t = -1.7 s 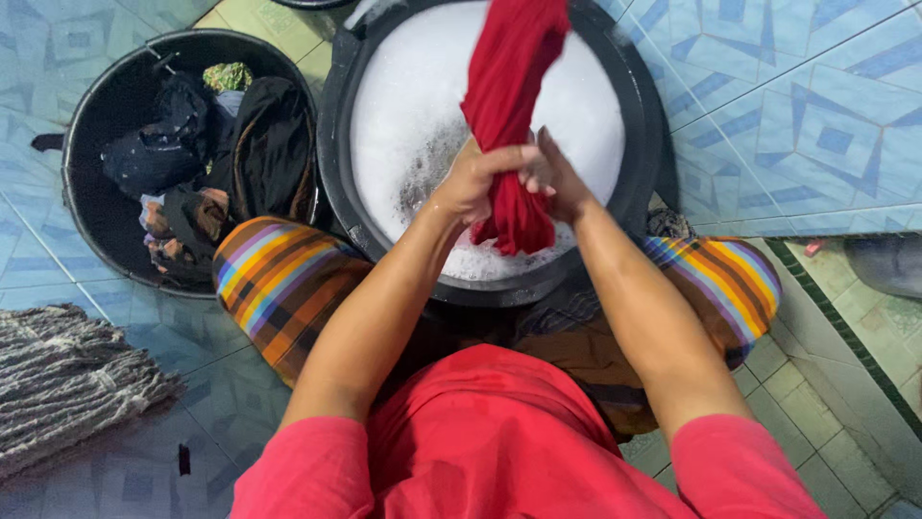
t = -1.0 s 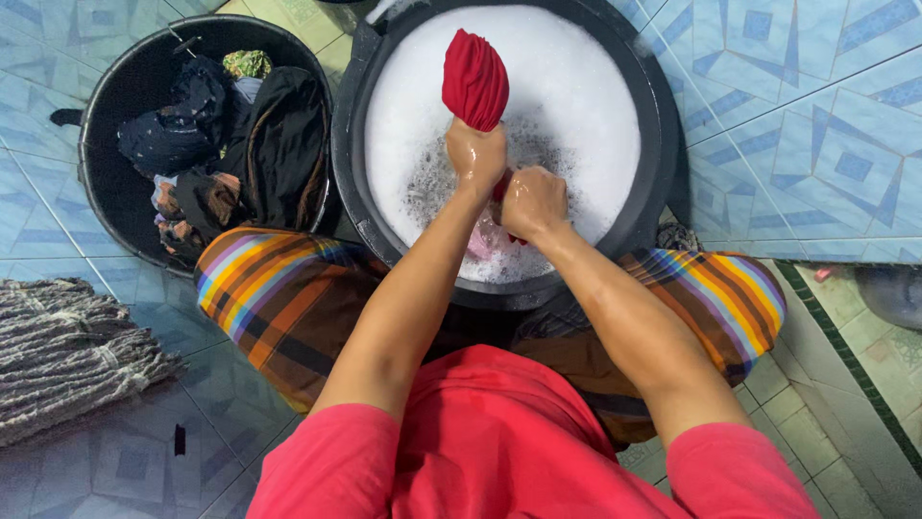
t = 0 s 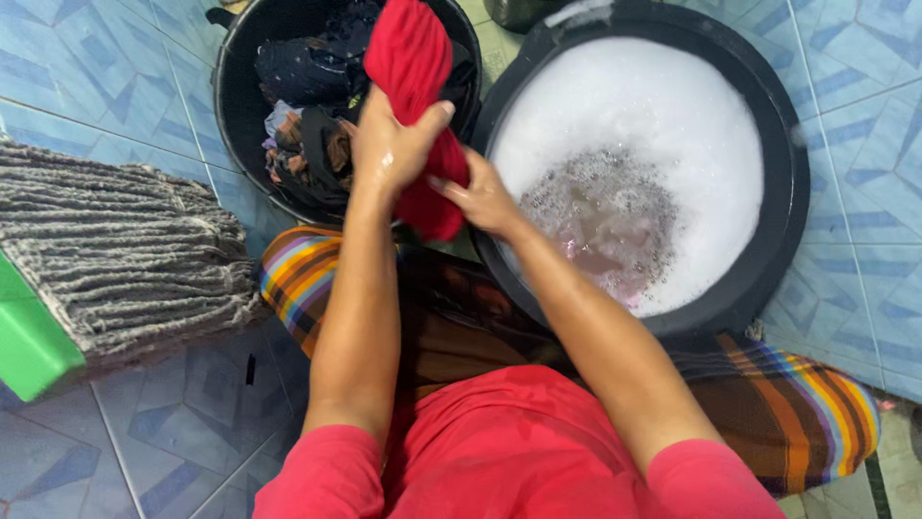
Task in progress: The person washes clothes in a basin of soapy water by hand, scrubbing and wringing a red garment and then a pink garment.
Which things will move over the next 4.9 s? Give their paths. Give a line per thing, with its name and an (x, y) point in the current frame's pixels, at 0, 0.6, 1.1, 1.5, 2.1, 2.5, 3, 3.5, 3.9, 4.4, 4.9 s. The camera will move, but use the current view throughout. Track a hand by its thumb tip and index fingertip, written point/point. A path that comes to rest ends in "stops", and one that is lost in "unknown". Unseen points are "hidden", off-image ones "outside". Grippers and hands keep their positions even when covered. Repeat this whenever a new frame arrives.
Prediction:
red garment: (418, 108) (374, 110) stops
pink garment: (598, 267) (598, 267) (598, 267) (607, 282) (623, 306) (700, 328) (658, 306) (633, 291) stops
white garment: hidden hidden hidden hidden (636, 266) (808, 270) (610, 250) (606, 260) stops
left hand: (442, 112)/(401, 69) (585, 183)/(574, 137) (543, 223)/(545, 188) (541, 255)/(546, 226) (579, 260)/(592, 231) (657, 230)/(676, 174) (541, 272)/(552, 242) (481, 204)/(468, 205) (520, 166)/(510, 165) (589, 104)/(597, 109) (562, 86)/(567, 83)
right hand: (432, 179)/(434, 146) (589, 172)/(632, 139) (620, 234)/(651, 212) (590, 263)/(623, 250) (588, 276)/(597, 256) (695, 247)/(703, 211) (606, 265)/(617, 264) (752, 287)/(736, 276) (752, 189)/(730, 171) (662, 106)/(651, 108) (790, 77)/(788, 67)

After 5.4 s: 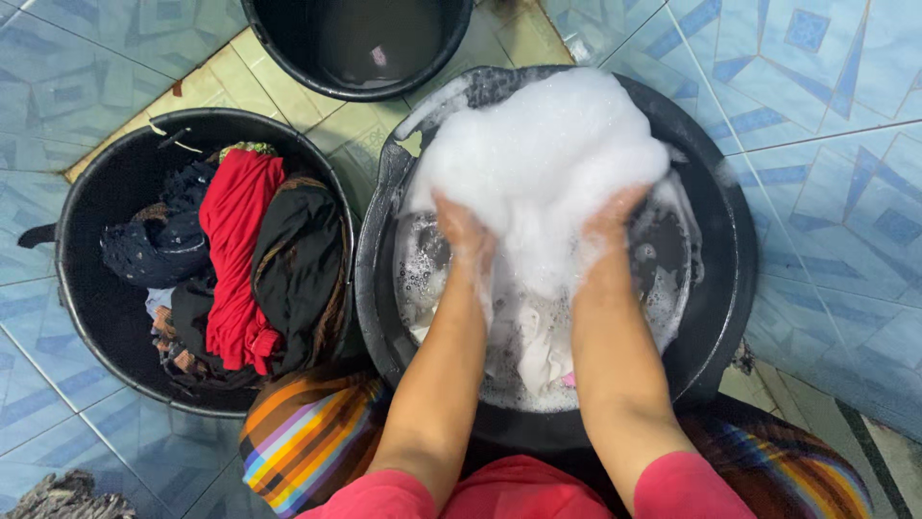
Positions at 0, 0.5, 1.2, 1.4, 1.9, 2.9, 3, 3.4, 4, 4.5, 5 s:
pink garment: (568, 381) (568, 381) (568, 381) (568, 381) (568, 381) (568, 381) (575, 372) (607, 334) (685, 504) (641, 337) outside
white garment: (536, 343) (536, 343) (536, 343) (536, 343) (536, 343) (536, 343) (536, 343) (532, 353) (543, 404) (517, 317) (525, 412)
small yellow cloth: (618, 324) (618, 324) (618, 324) (618, 324) (618, 324) (618, 324) (618, 324) (618, 324) (693, 356) (713, 486) (713, 486)
left hand: (470, 173)/(472, 189) (518, 60)/(509, 58) (422, 229)/(421, 226) (434, 212)/(434, 210) (512, 106)/(513, 104) (468, 271)/(462, 274) (474, 270)/(468, 272) (505, 281)/(504, 284) (483, 270)/(475, 273) (480, 313)/(459, 275) (584, 344)/(583, 331)
right hand: (623, 133)/(619, 124) (538, 49)/(551, 36) (609, 206)/(620, 185) (627, 184)/(642, 166) (525, 99)/(523, 88) (542, 256)/(545, 248) (543, 269)/(546, 259) (539, 296)/(540, 282) (655, 292)/(656, 277) (554, 297)/(550, 257) (630, 324)/(623, 293)

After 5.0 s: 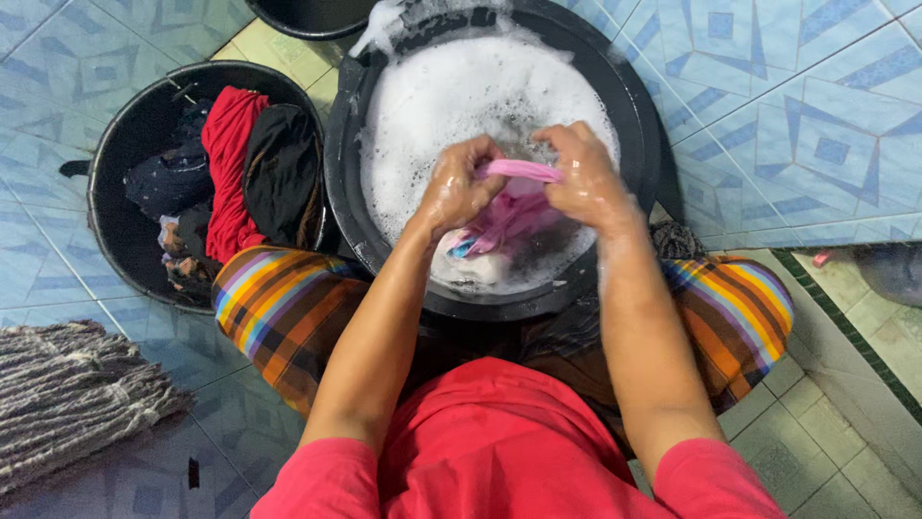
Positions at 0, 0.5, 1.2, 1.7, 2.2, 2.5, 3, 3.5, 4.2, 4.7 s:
pink garment: (513, 202) (479, 161) (475, 193) (478, 161) (472, 186) (474, 170) (476, 189) (475, 202) (491, 155) (496, 152)
left hand: (506, 175)/(506, 167) (402, 133)/(391, 158) (405, 183)/(416, 187) (384, 147)/(400, 146) (385, 168)/(416, 170) (366, 151)/(399, 158) (372, 150)/(406, 159) (407, 171)/(410, 192) (386, 139)/(387, 128) (415, 125)/(403, 100)
right hand: (551, 172)/(536, 141) (558, 138)/(556, 120) (530, 218)/(525, 203) (553, 191)/(569, 162) (544, 208)/(553, 167) (562, 165)/(596, 116) (571, 218)/(581, 171) (543, 205)/(564, 159) (596, 128)/(592, 123) (588, 136)/(607, 89)

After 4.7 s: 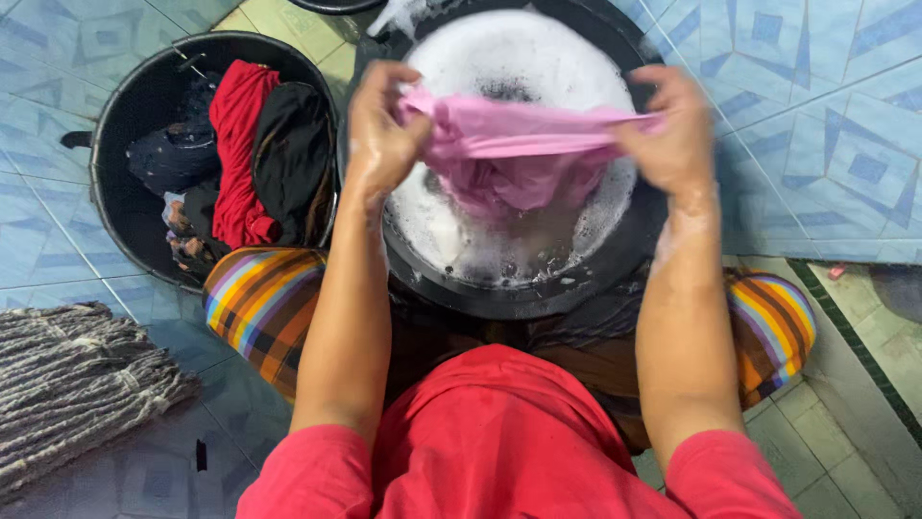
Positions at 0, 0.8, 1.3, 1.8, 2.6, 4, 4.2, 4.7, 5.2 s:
pink garment: (519, 147) (499, 192) (505, 192) (491, 211) (535, 128) (496, 152) (506, 168) (517, 152) (537, 122)
left hand: (430, 112)/(418, 84) (436, 168)/(441, 169) (507, 169)/(503, 161) (501, 250)/(492, 249) (515, 194)/(506, 170) (497, 233)/(483, 194) (493, 269)/(486, 232) (493, 236)/(485, 193) (536, 188)/(538, 134)
right hand: (611, 131)/(635, 82) (561, 190)/(559, 191) (509, 177)/(510, 154) (516, 205)/(520, 215) (558, 77)/(567, 53) (510, 149)/(515, 129) (522, 203)/(524, 174) (535, 222)/(543, 198) (556, 99)/(566, 68)

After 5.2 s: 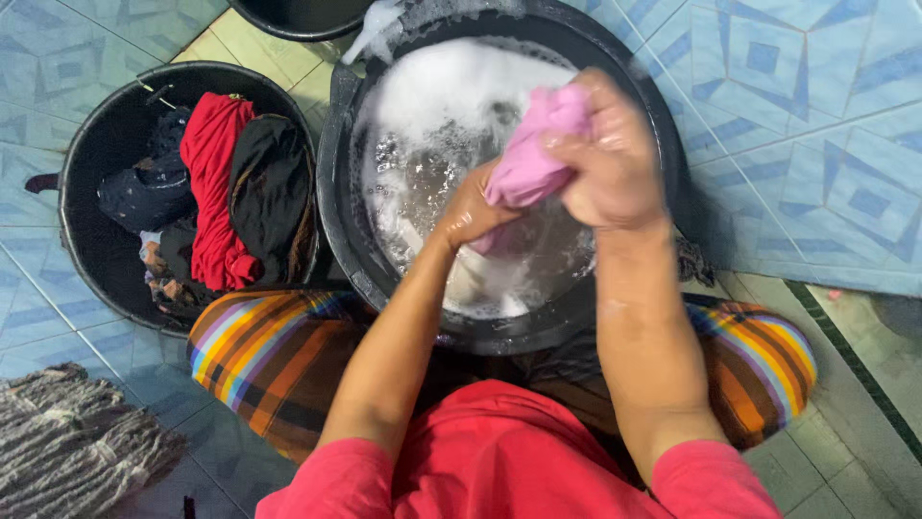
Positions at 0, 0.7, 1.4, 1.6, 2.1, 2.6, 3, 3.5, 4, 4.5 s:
pink garment: (530, 156) (494, 198) (521, 160) (490, 160) (478, 196) (497, 210) (509, 193) (516, 204) (525, 219) hidden
left hand: (528, 217)/(529, 159) (495, 268)/(477, 257) (536, 158)/(544, 142) (486, 145)/(496, 119) (480, 213)/(466, 198) (494, 226)/(491, 196) (508, 208)/(482, 172) (480, 264)/(481, 251) (503, 243)/(508, 173) (484, 259)/(484, 243)
right hand: (553, 141)/(564, 109) (506, 229)/(514, 202) (586, 123)/(562, 72) (503, 213)/(514, 138) (500, 213)/(499, 195) (501, 220)/(488, 208) (539, 198)/(521, 177) (505, 239)/(498, 230) (551, 236)/(545, 171) (507, 232)/(504, 229)

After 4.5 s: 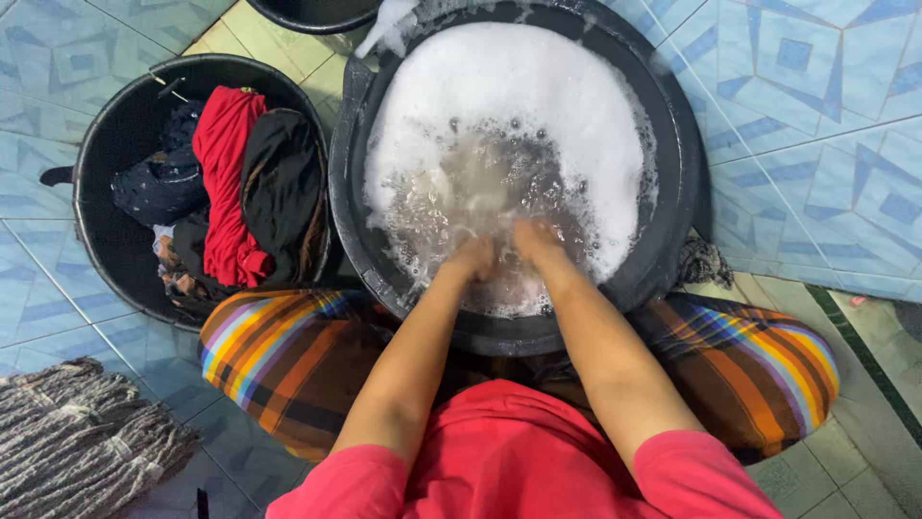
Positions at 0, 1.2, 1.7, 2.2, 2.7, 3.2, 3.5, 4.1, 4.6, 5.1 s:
pink garment: hidden (486, 260) (529, 227) (505, 235) (542, 218) (553, 192) (490, 206) (516, 215) (520, 189) (509, 245)
left hand: (492, 258)/(492, 242) (478, 280)/(479, 277) (507, 216)/(511, 211) (500, 272)/(491, 238) (526, 238)/(528, 223) (545, 173)/(541, 176) (488, 229)/(469, 208) (522, 213)/(531, 212) (526, 179)/(546, 187) (503, 187)/(512, 205)
right hand: (517, 232)/(513, 228) (518, 255)/(517, 249) (549, 259)/(553, 199) (527, 240)/(522, 231) (557, 194)/(548, 197) (600, 197)/(556, 189) (529, 226)/(522, 208) (531, 214)/(523, 208) (538, 200)/(535, 202) (514, 171)/(521, 182)

